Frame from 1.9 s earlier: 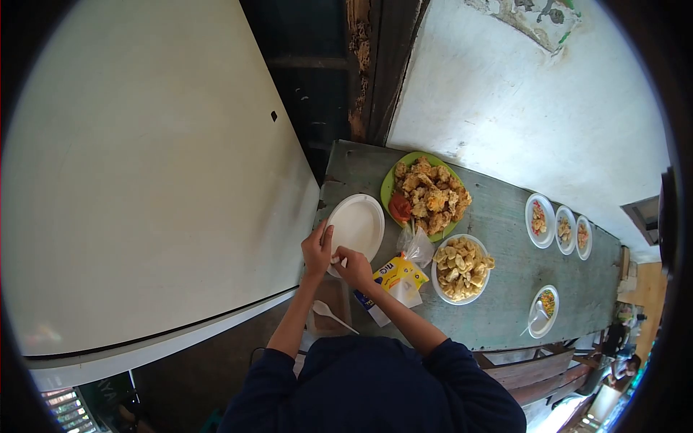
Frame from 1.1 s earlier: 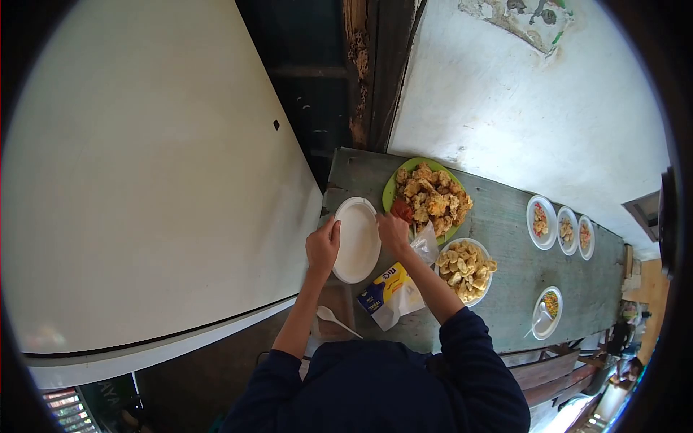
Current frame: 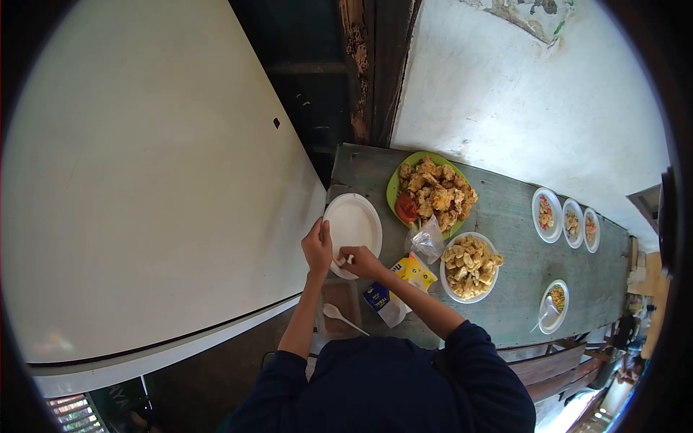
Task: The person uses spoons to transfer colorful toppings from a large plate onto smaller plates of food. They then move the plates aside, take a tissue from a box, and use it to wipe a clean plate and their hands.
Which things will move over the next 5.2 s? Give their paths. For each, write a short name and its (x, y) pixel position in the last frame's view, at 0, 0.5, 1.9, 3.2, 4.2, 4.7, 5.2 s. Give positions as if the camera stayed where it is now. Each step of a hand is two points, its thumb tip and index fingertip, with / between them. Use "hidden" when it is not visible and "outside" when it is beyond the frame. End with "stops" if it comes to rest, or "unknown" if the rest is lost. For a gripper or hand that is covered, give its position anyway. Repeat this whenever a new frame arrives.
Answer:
stack of white paper plates: (353, 234) (356, 231) (355, 230) (359, 233) (365, 236) (361, 234) (367, 234)
crumpled white tissue: (344, 260) (344, 215) (339, 274) (367, 211) (367, 207) (361, 240) (367, 206)
left hand: (327, 221)/(324, 217) (333, 220)/(329, 216) (334, 217)/(328, 213) (342, 221)/(337, 212) (347, 223)/(340, 217) (339, 222)/(333, 217) (349, 221)/(343, 215)
right hand: (343, 261)/(344, 254) (339, 218)/(341, 211) (339, 272)/(342, 269) (372, 214)/(368, 212) (370, 205)/(372, 205) (354, 238)/(354, 238) (365, 203)/(366, 199)

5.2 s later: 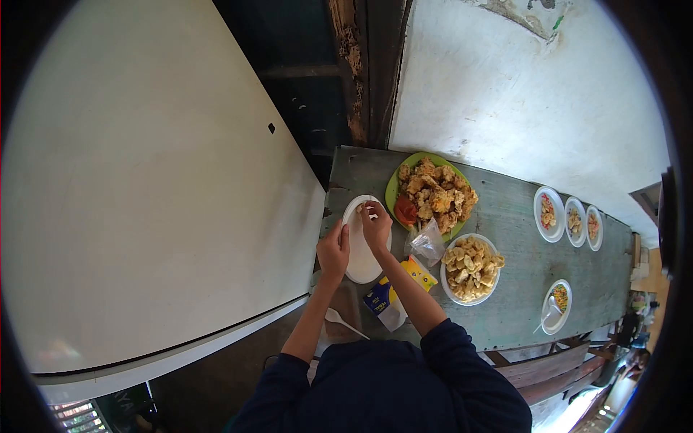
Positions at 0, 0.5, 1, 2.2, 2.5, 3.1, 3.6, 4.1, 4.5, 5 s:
crumpled white tissue: (365, 210) (350, 239) (367, 210) (355, 269) (377, 225) (363, 215) (369, 265) (365, 235) (375, 216) (356, 265)
right hand: (362, 207)/(364, 203) (341, 241)/(340, 236) (367, 214)/(368, 210) (356, 268)/(353, 263) (371, 230)/(370, 227) (360, 217)/(360, 213) (371, 266)/(369, 263) (364, 233)/(366, 227) (374, 217)/(376, 215) (354, 265)/(353, 261)

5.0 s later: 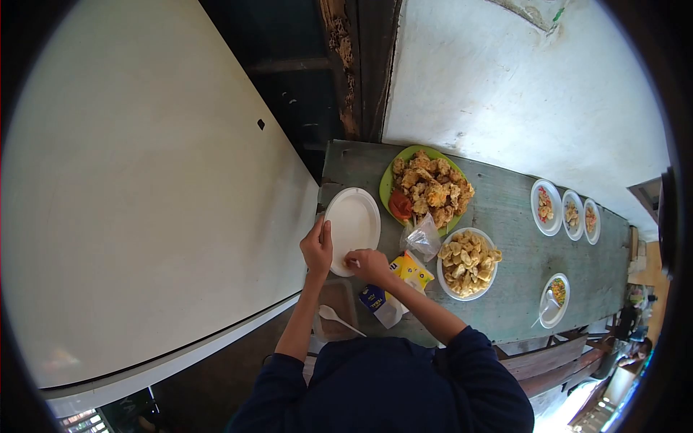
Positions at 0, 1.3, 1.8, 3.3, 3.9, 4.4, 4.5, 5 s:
crumpled white tissue: (351, 262) (365, 219) (337, 226) (346, 223) (339, 251) (345, 271) (346, 272) (358, 265)
left hand: (328, 222)/(324, 217) (309, 225)/(315, 218) (320, 222)/(320, 215) (332, 230)/(328, 225) (320, 230)/(321, 226) (323, 231)/(316, 224) (322, 232)/(315, 224) (324, 224)/(317, 217)
right hand: (348, 262)/(347, 258) (367, 222)/(366, 214) (335, 226)/(334, 221) (342, 221)/(344, 211) (330, 250)/(331, 242) (341, 271)/(340, 263) (342, 272)/(340, 265) (362, 264)/(357, 262)

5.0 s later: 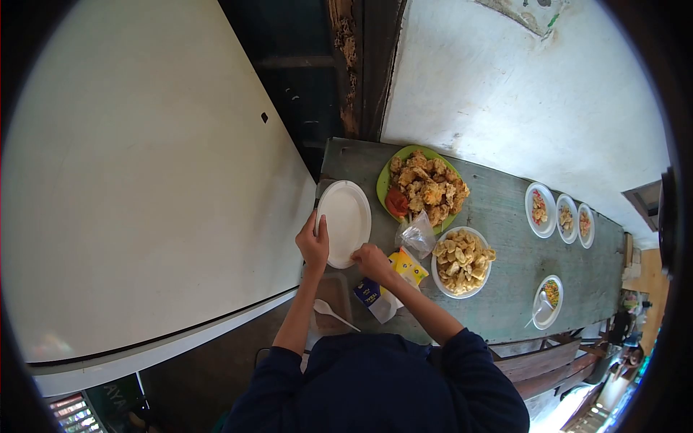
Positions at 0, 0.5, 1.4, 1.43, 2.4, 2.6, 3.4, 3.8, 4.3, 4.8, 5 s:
stack of white paper plates: (343, 224) (343, 219) (348, 234) (349, 233) (350, 234) (349, 237) (348, 231) (349, 232) (356, 234) (355, 233) (350, 231)
crumpled white tissue: (354, 259) (361, 206) (350, 206) (349, 205) (336, 253) (342, 223) (356, 216) (360, 250) (368, 208) (346, 264) (337, 249)
left hand: (322, 216)/(315, 209) (321, 211)/(314, 204) (323, 219)/(319, 215) (324, 219)/(320, 216) (325, 222)/(321, 217) (326, 224)/(322, 219) (327, 219)/(323, 214) (327, 219)/(323, 214) (339, 219)/(336, 214) (331, 220)/(327, 216) (326, 221)/(323, 216)
right hand: (358, 258)/(353, 256) (363, 211)/(362, 210) (348, 209)/(348, 202) (347, 208)/(347, 201) (330, 251)/(330, 247) (342, 228)/(342, 224) (355, 223)/(352, 219) (362, 247)/(361, 247) (370, 215)/(367, 212) (349, 265)/(350, 262) (333, 256)/(334, 252)

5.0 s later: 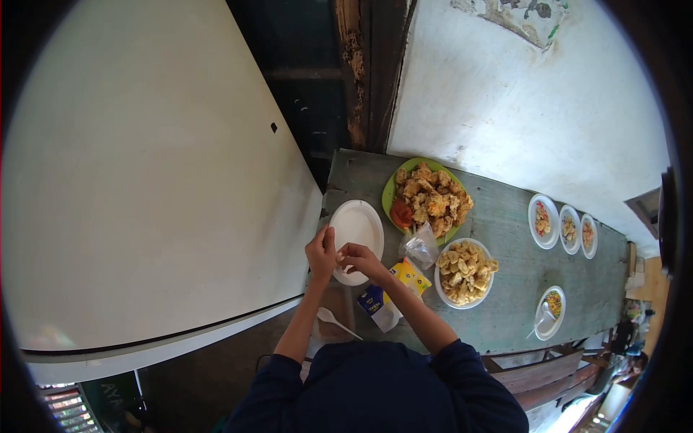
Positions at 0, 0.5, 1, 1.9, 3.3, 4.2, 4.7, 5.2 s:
white paper plate: hidden hidden (361, 239) (358, 232) (422, 339) (493, 358) (479, 367) (450, 356)
crumpled white tissue: (342, 258) (346, 255) (350, 251) (352, 245) (434, 328) (472, 386) (496, 357) (458, 369)
left hand: (332, 230)/(328, 225) (330, 241)/(328, 231) (340, 250)/(327, 232) (329, 251)/(319, 234) (417, 332)/(422, 317) (464, 377)/(464, 374) (464, 374)/(466, 365) (458, 380)/(465, 369)
right hand: (338, 264)/(338, 261) (339, 260)/(343, 247) (347, 255)/(349, 243) (349, 251)/(350, 236) (443, 330)/(447, 322) (464, 391)/(467, 394) (496, 364)/(500, 353) (466, 370)/(467, 363)

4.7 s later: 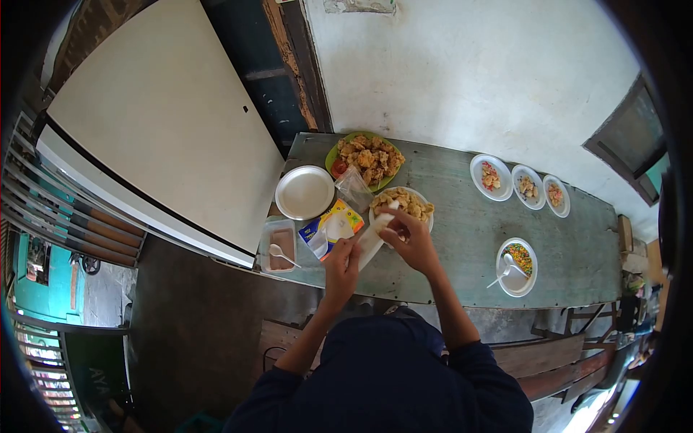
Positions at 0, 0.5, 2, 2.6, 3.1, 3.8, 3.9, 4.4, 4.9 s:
white paper plate: (371, 238) (371, 267) (364, 263) (373, 249) (369, 232) (369, 237) (369, 236) (366, 226) (365, 234)
crumpled white tissue: (382, 221) (386, 288) (387, 284) (373, 249) (357, 244) (400, 206) (400, 208) (362, 218) (387, 207)
left hand: (358, 247)/(361, 240) (381, 292)/(388, 280) (382, 291)/(388, 273) (366, 254)/(372, 253) (351, 236)/(357, 245) (336, 236)/(342, 244) (337, 237)/(343, 243) (357, 233)/(361, 234) (348, 240)/(350, 241)
right hand: (387, 232)/(385, 216) (395, 291)/(396, 282) (390, 281)/(385, 279) (373, 256)/(377, 241) (358, 253)/(356, 245) (397, 210)/(399, 199) (400, 210)/(400, 199) (366, 228)/(364, 214) (389, 209)/(389, 201)

